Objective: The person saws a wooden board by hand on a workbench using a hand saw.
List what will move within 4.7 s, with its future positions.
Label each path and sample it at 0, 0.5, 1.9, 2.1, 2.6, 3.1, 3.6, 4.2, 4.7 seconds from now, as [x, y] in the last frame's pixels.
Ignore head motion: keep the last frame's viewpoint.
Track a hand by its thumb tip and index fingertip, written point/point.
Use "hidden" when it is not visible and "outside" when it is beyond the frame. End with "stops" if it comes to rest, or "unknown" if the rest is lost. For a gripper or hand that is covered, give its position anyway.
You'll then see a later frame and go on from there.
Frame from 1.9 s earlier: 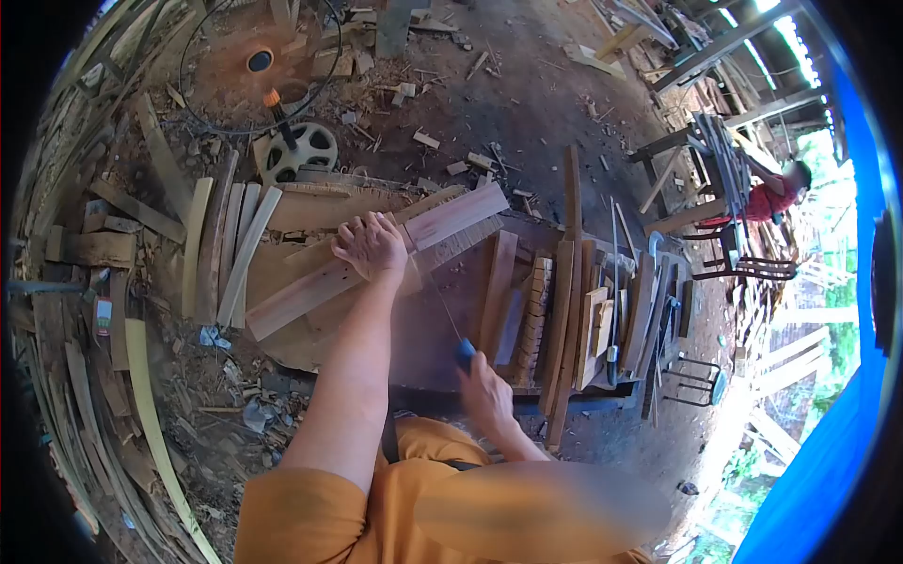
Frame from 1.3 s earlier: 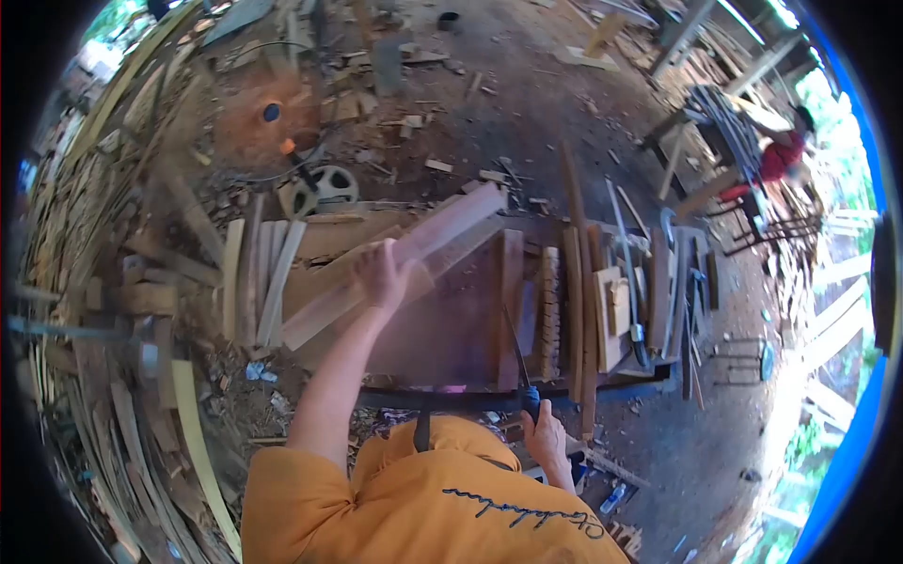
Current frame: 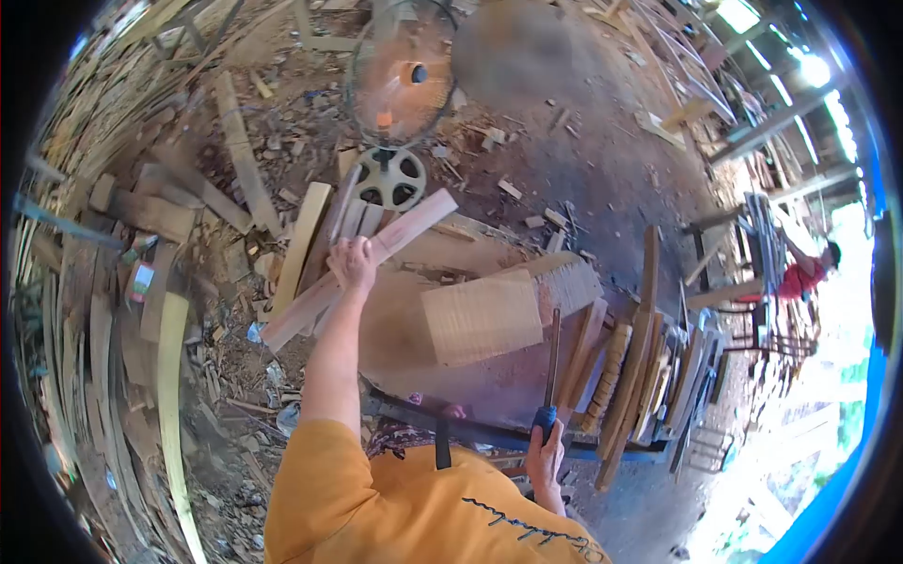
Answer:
long narrow pinkish plank: [361, 264] [370, 242] stops
hand saw with blue handle: [550, 384] [558, 363] [608, 374] stops
long hand saw with white and black handle: [679, 371] [679, 371] [679, 371] [679, 371] [682, 393] [628, 402] [547, 386] [544, 391] [536, 372]
wide flat wooden board: [481, 317] [481, 317] [492, 314] [499, 319] [491, 316] [486, 315] [485, 321] stops
left hand: [368, 244]/[364, 244] [469, 280]/[461, 266] [515, 296]/[506, 277] [529, 304]/[521, 279] [525, 305]/[524, 279] [521, 280]/[512, 258] [523, 292]/[509, 279] stops
right hand: [536, 428]/[549, 419] [547, 408]/[556, 403] [649, 433]/[657, 428] [643, 439]/[654, 430] [655, 422]/[662, 419] [591, 427]/[589, 426] [518, 426]/[523, 422] [516, 433]/[520, 432] [513, 422]/[521, 420]

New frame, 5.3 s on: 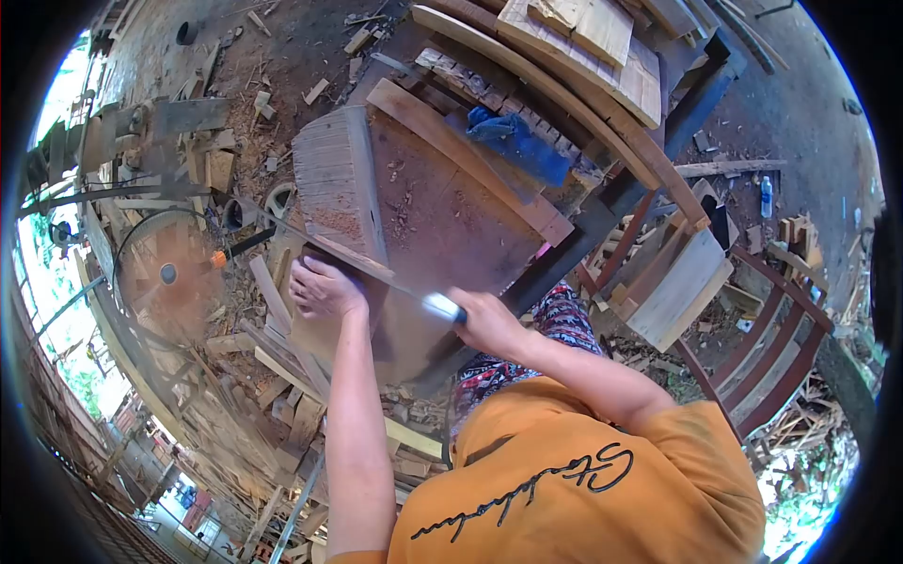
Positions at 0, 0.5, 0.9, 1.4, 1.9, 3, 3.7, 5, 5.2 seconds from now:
long hand saw with white and black handle: [367, 269] [405, 289] [397, 288] [387, 273] [382, 274] [384, 281] [359, 268] [381, 278] [360, 265]
right hand: [460, 322]/[455, 309] [491, 336]/[486, 325] [488, 338]/[487, 326] [469, 318]/[468, 305] [461, 330]/[477, 310] [473, 333]/[468, 319] [438, 309]/[433, 296] [479, 322]/[470, 310] [447, 303]/[438, 290]

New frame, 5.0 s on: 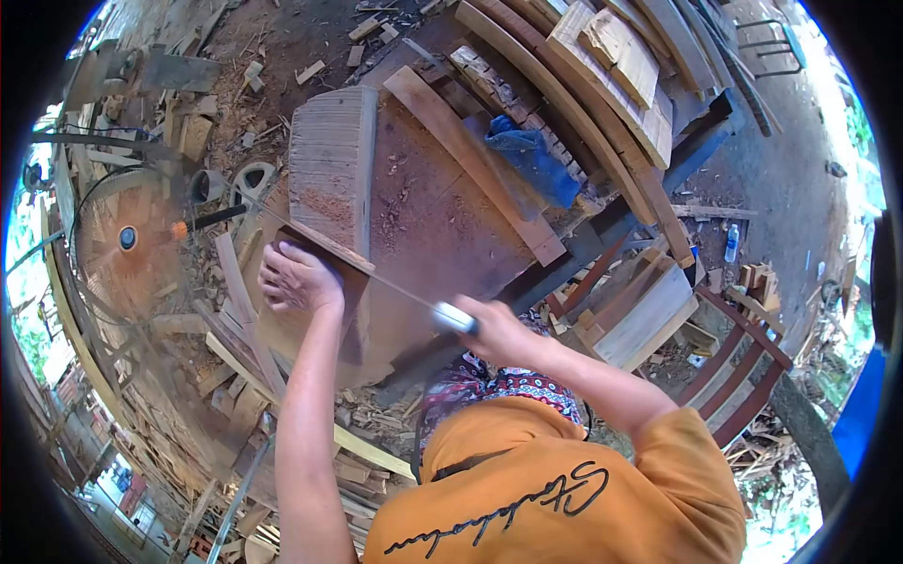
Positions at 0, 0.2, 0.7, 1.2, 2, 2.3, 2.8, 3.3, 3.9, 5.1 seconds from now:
long hand saw with white and black handle: [371, 275] [347, 257] [333, 253] [348, 258] [393, 279] [382, 272] [346, 253] [420, 243] [485, 275] [439, 308]
wide flat wooden board: [310, 296] [310, 296] [308, 296] [308, 300] [306, 303] [304, 303] [300, 307] [299, 311] [304, 312] [291, 372]
left hand: [286, 244]/[272, 247] [286, 245]/[271, 249] [283, 246]/[268, 250] [285, 245]/[272, 251] [295, 246]/[264, 249] [296, 250]/[264, 248] [299, 254]/[264, 250] [297, 250]/[265, 246] [303, 287]/[270, 260] [323, 319]/[274, 295]
right hand: [467, 334]/[460, 320] [436, 310]/[428, 295] [421, 308]/[418, 294] [432, 300]/[428, 287] [460, 323]/[477, 313] [452, 323]/[465, 313] [425, 309]/[434, 296] [485, 325]/[495, 314] [556, 368]/[564, 359] [515, 372]/[526, 357]

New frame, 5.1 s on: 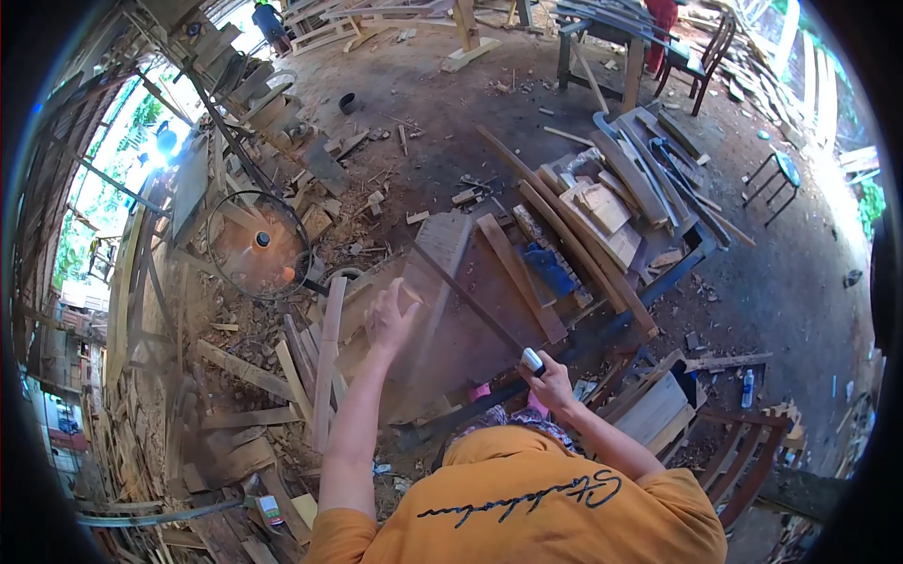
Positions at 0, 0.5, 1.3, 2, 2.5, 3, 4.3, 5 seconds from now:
long hand saw with white and black handle: [483, 313] [486, 307] [485, 320] [492, 322] [497, 321] [496, 315] [436, 293] [447, 299]
left hand: [416, 307]/[399, 278] [416, 301]/[397, 279] [404, 320]/[378, 303] [404, 319]/[379, 303] [402, 320]/[379, 303] [402, 319]/[377, 303] [407, 283]/[386, 279] [406, 285]/[384, 274]
right hand: [520, 370]/[529, 366] [528, 368]/[536, 367] [527, 373]/[535, 370] [539, 369]/[540, 373] [543, 370]/[542, 375] [543, 366]/[545, 371] [477, 340]/[485, 336] [487, 349]/[490, 341]

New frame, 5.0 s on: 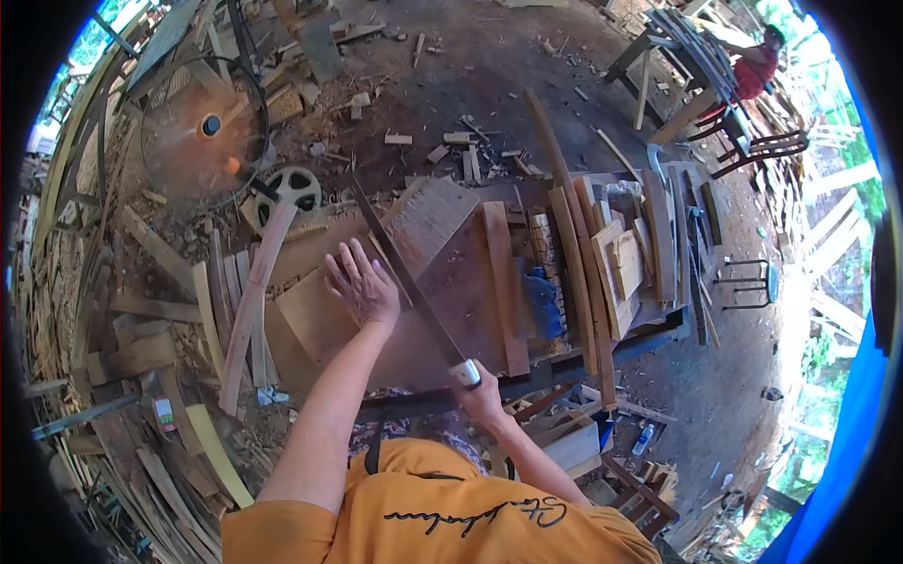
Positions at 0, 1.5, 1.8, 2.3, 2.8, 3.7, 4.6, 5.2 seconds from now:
long hand saw with white and black handle: [419, 299] [459, 313] [464, 340] [460, 356] [458, 331] [427, 309] [400, 273] [403, 285]
left hand: [374, 263]/[351, 241] [375, 257]/[349, 239] [399, 283]/[364, 254] [414, 302]/[374, 259] [378, 269]/[360, 249] [371, 266]/[347, 250] [369, 268]/[347, 248] [364, 270]/[343, 254]
right hand: [450, 379]/[455, 369] [482, 389]/[484, 389] [486, 413]/[491, 407] [477, 431]/[484, 421] [476, 405]/[483, 398] [461, 380]/[468, 373] [438, 354]/[441, 341] [449, 360]/[451, 348]

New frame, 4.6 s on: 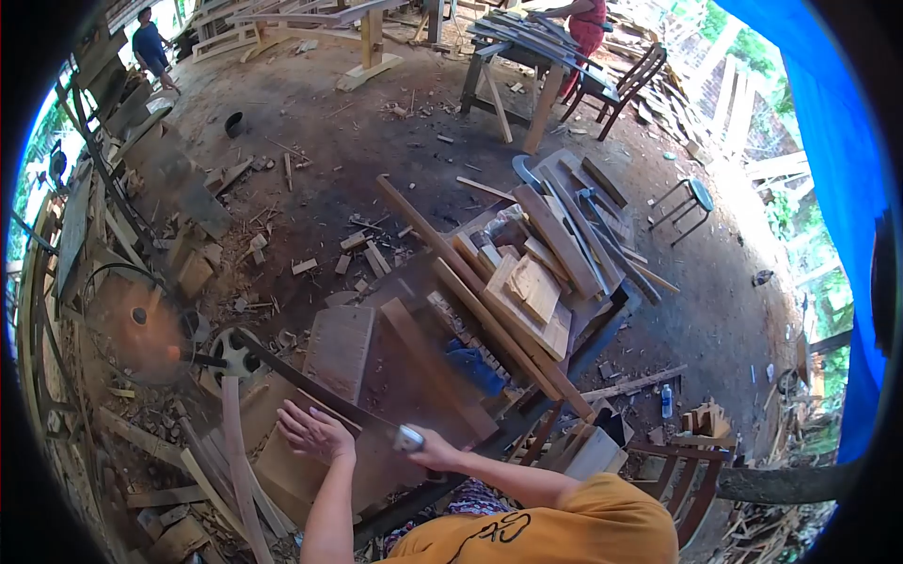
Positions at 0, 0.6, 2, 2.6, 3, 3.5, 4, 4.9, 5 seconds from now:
long hand saw with white and black handle: [336, 403] [342, 414] [359, 425] [360, 424] [352, 420] [377, 437] [372, 436] [345, 416] [337, 412]
right hand: [402, 455]/[399, 443] [412, 457]/[409, 446] [403, 455]/[414, 448] [399, 453]/[407, 446] [393, 450]/[399, 441] [415, 459]/[419, 451] [421, 468]/[422, 458] [388, 442]/[392, 435] [380, 440]/[385, 433]

